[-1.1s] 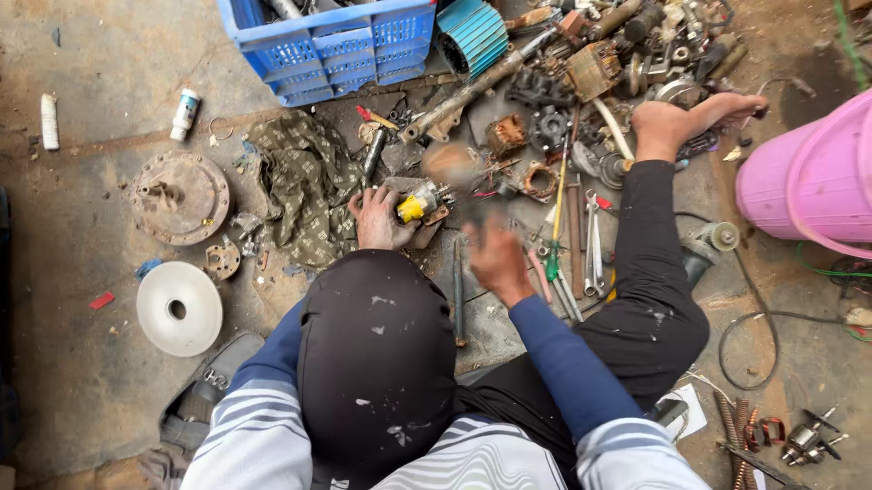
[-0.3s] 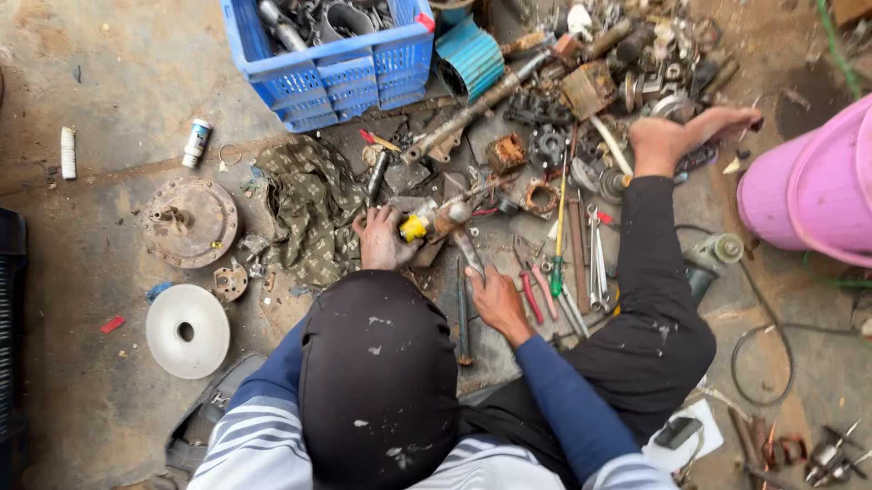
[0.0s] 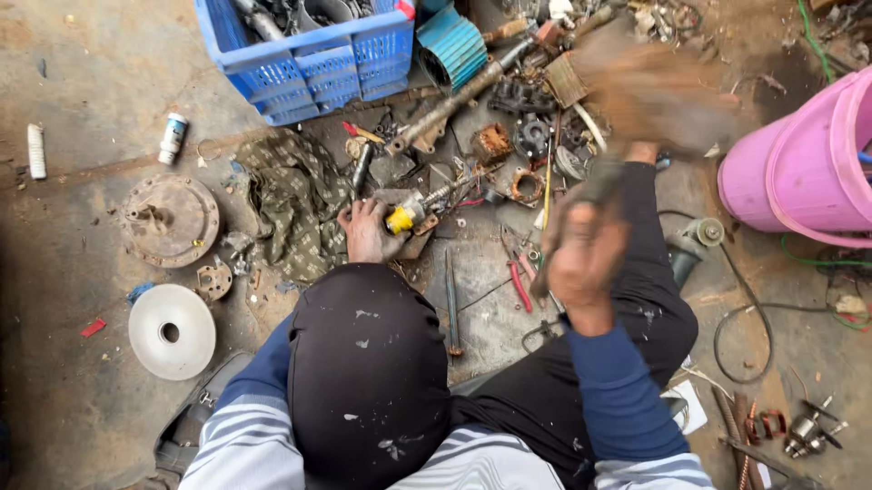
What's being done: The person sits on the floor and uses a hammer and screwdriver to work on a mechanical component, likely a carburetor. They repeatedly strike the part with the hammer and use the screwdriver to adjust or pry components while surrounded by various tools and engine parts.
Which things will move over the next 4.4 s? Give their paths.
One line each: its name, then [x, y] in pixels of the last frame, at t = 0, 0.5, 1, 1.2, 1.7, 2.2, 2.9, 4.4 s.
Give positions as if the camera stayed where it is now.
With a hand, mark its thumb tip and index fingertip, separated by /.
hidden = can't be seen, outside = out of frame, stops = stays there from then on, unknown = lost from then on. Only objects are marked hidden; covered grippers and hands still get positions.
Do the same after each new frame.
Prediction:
hammer with rusty head and metal handle: [599, 184] [474, 250] [511, 251] [506, 258] [506, 258] [506, 258] [506, 258] [454, 250]
dark steel chisel: [451, 302] [451, 302] [451, 302] [452, 300] [568, 228] [566, 231] [570, 249] [570, 249]
right hand: [580, 218]/[560, 226] [477, 267]/[487, 277] [503, 250]/[523, 253] [440, 296]/[466, 304] [551, 254]/[565, 253] [544, 260]/[547, 262] [495, 291]/[515, 277] [451, 271]/[462, 278]

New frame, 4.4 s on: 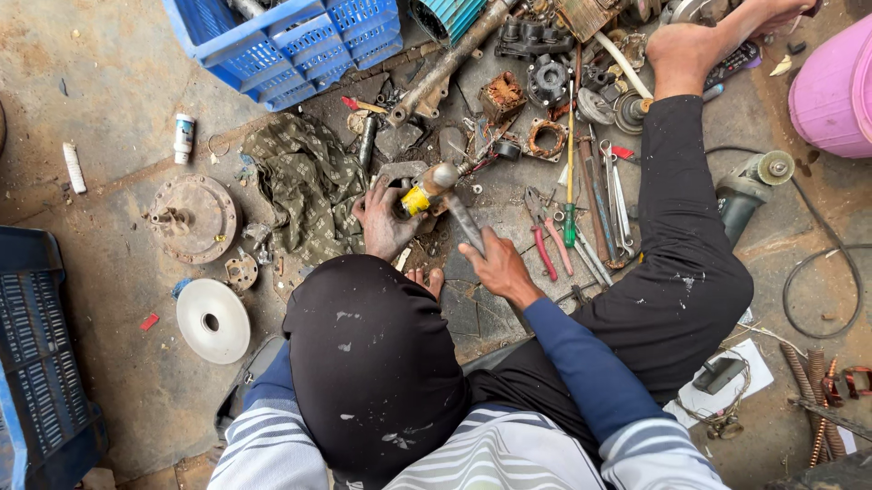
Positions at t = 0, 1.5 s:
hammer with rusty head and metal handle: [465, 222] [517, 171]
right hand: [465, 245]/[479, 249] [524, 200]/[526, 220]

